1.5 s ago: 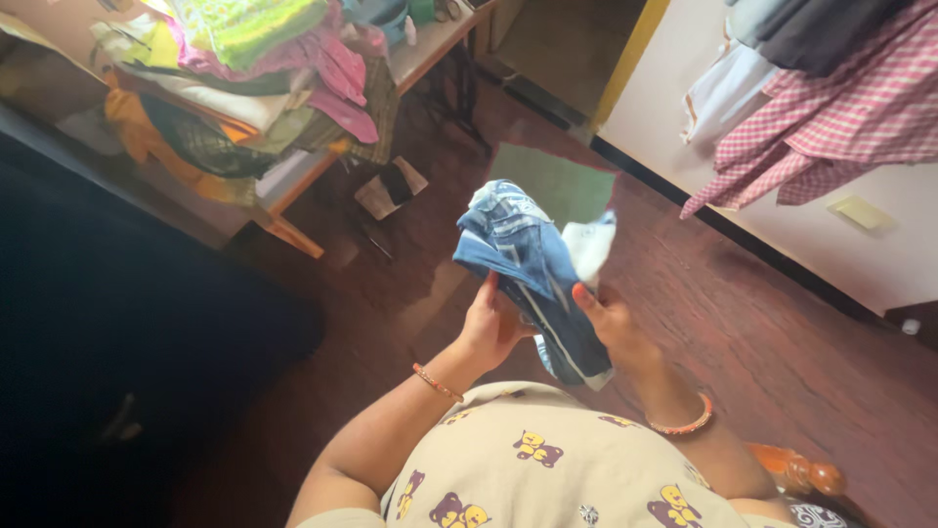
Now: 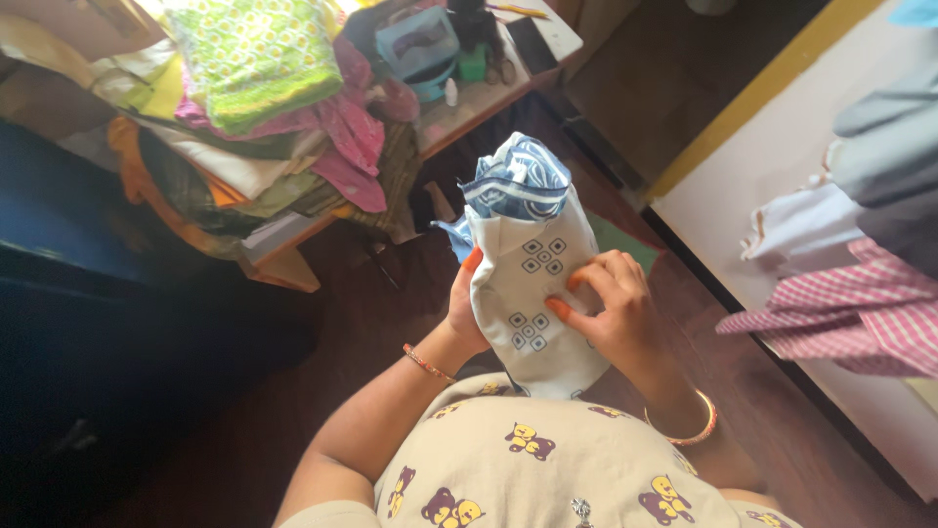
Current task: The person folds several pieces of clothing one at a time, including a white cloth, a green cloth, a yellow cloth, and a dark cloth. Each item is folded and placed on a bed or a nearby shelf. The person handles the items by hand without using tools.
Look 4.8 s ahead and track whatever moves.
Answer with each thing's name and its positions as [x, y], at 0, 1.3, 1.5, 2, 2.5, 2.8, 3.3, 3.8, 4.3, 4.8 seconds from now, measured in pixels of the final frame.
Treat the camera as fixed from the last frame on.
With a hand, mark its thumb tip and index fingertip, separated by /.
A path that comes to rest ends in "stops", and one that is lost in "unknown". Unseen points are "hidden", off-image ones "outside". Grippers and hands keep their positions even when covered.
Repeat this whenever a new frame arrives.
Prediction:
white and blue patterned cloth: [531, 271] [426, 202] [400, 150] [274, 43] [277, 63] [263, 79] [263, 79] hidden hidden hidden
left hand: [477, 245]/[540, 241] [305, 197]/[385, 186] [330, 196]/[381, 188] [187, 55]/[186, 41] [279, 168]/[243, 136] [242, 230]/[197, 202] [168, 350]/[100, 346] outside outside outside
right hand: [552, 306]/[572, 284] [497, 195]/[510, 167] [456, 148]/[453, 96] [364, 36]/outside [341, 115]/[330, 87] [292, 172]/[278, 145] [246, 255]/[223, 225] [207, 404]/[160, 388] outside outside

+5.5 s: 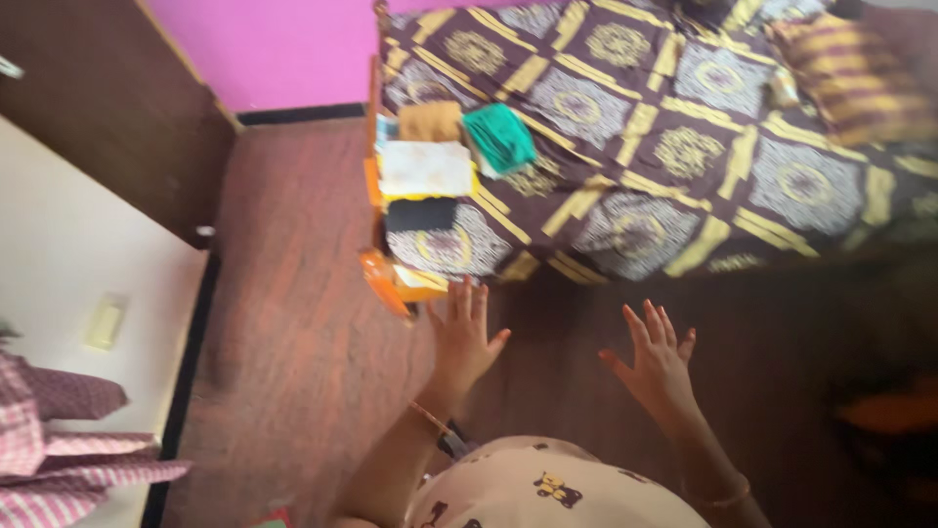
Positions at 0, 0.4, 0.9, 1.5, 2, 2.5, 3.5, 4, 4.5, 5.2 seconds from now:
white cloth with beige leaf print: [425, 167] [425, 167] [425, 167] [425, 167] [453, 105] [436, 64] [300, 132] [307, 92] [423, 32] [504, 4]
left hand: [508, 333]/[481, 285] [477, 278]/[449, 236] [453, 233]/[423, 198] [446, 208]/[421, 181] [436, 219]/[417, 197] [437, 230]/[418, 213] [327, 235]/[357, 203] [318, 226]/[351, 193] [383, 156]/[414, 134] [427, 128]/[461, 104]
right hand: [602, 354]/[630, 309] [545, 291]/[561, 243] [515, 238]/[519, 198] [468, 206]/[465, 170] [460, 183]/[458, 176] [467, 134]/[471, 136] [380, 208]/[369, 162] [398, 137]/[399, 131] [441, 152]/[428, 125] [480, 127]/[473, 93]

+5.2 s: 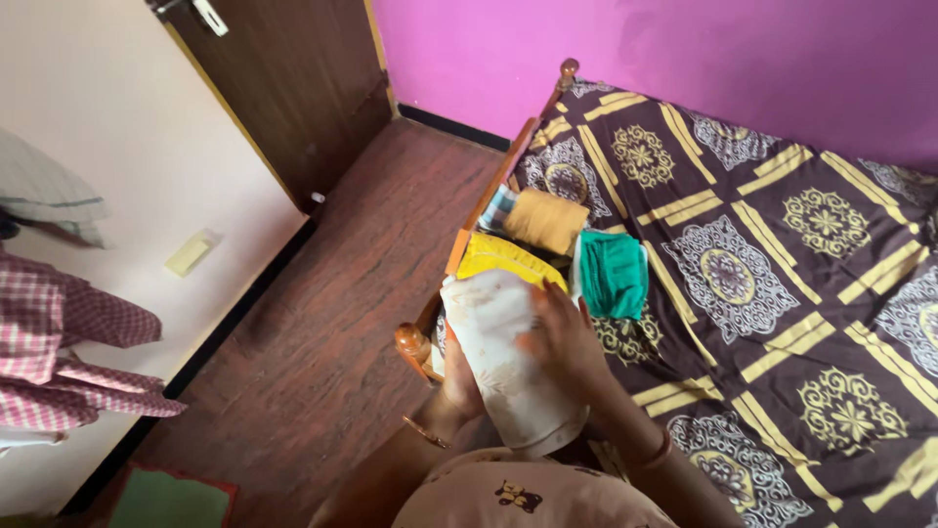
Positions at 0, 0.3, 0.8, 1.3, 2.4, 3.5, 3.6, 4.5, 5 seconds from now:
white cloth with beige leaf print: [509, 356] [533, 363] [534, 354] [477, 347] [502, 482] outside outside outside outside
left hand: [448, 317]/[510, 299] [456, 323]/[534, 324] [485, 325]/[484, 305] [462, 351]/[503, 360] [475, 458]/[516, 499] outside outside outside outside
right hand: [521, 333]/[539, 284] [552, 350]/[518, 342] [569, 363]/[562, 337] [461, 394]/[476, 354] outside/[447, 502] outside outside outside outside

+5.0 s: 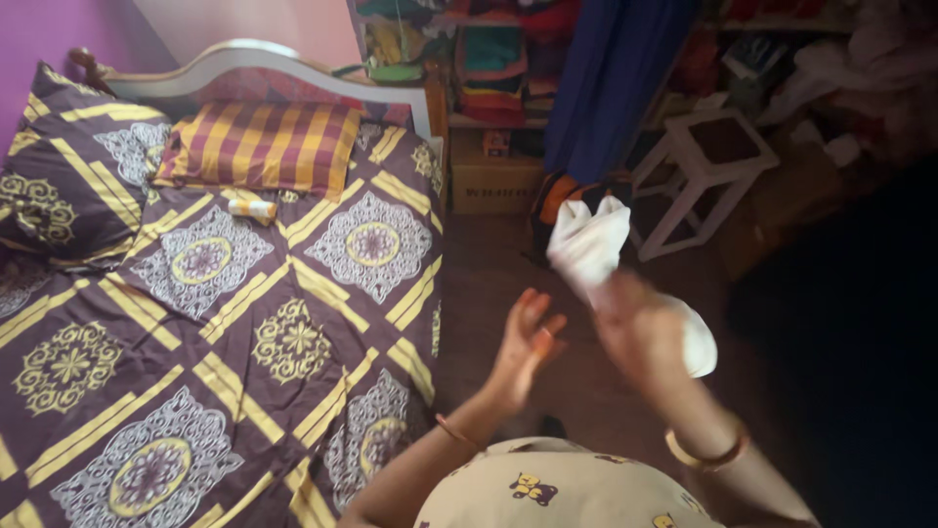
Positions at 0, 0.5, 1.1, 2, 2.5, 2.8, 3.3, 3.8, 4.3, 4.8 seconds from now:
white cloth with beige leaf print: [616, 279] [574, 231] [586, 204] [512, 158] [535, 90] [491, 24] [491, 19] outside outside hidden
left hand: [540, 333]/[530, 299] [543, 250]/[583, 242] [556, 209]/[595, 212] [476, 108]/[501, 119] [465, 83]/[468, 83] [488, 35]/[502, 45] [484, 11]/[492, 13] outside outside outside
right hand: [599, 299]/[611, 290] [593, 290]/[594, 239] [601, 243]/[612, 175] [541, 138]/[527, 146] [528, 89]/[533, 81] [489, 78]/[483, 45] [518, 81]/[511, 81] [517, 13]/[508, 18] outside outside

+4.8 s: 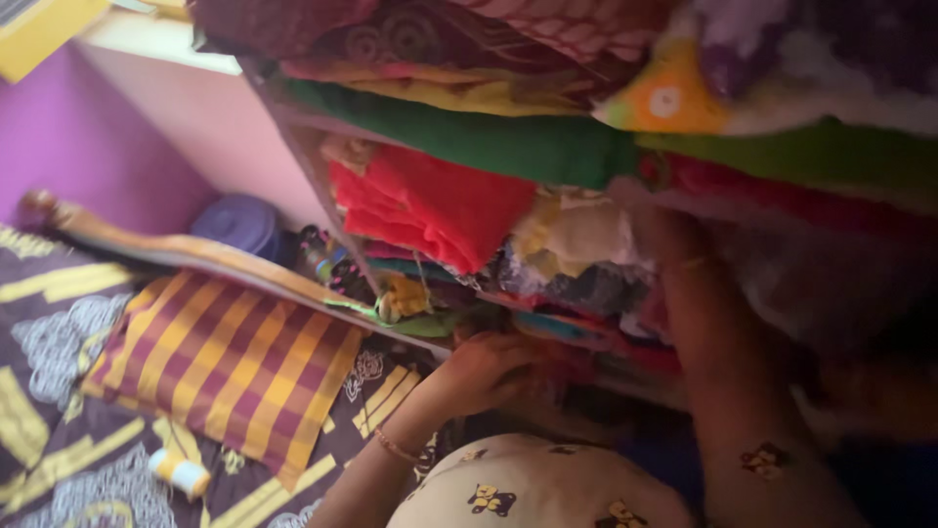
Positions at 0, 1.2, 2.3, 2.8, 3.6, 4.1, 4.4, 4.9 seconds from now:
left hand: [527, 384]/[549, 355] outside outside outside outside unknown
right hand: [621, 187]/[638, 173] [511, 353]/[515, 304] outside outside outside outside outside unknown

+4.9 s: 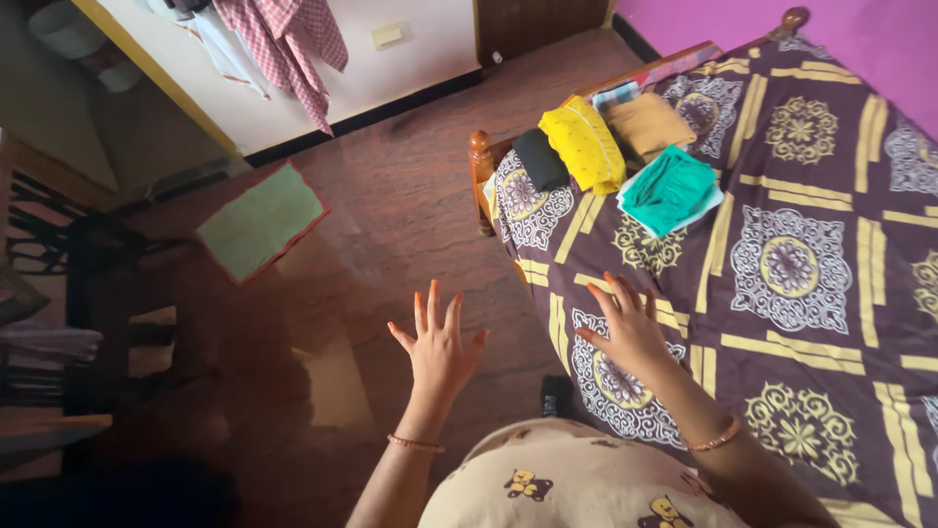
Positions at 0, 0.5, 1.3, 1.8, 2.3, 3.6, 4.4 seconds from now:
green cloth: [668, 191] [668, 191] [668, 191] [668, 191] [668, 191] [672, 210] [659, 205]
left hand: [483, 336]/[457, 296] [485, 281]/[464, 240] [472, 245]/[457, 203] [464, 191]/[453, 149] [480, 171]/[470, 135] [559, 157]/[561, 127] [585, 176]/[594, 179]
right hand: [580, 333]/[592, 285] [562, 279]/[573, 236] [556, 258]/[566, 219] [527, 223]/[542, 187] [569, 242]/[594, 224] [644, 206]/[668, 194] [667, 221]/[673, 213]

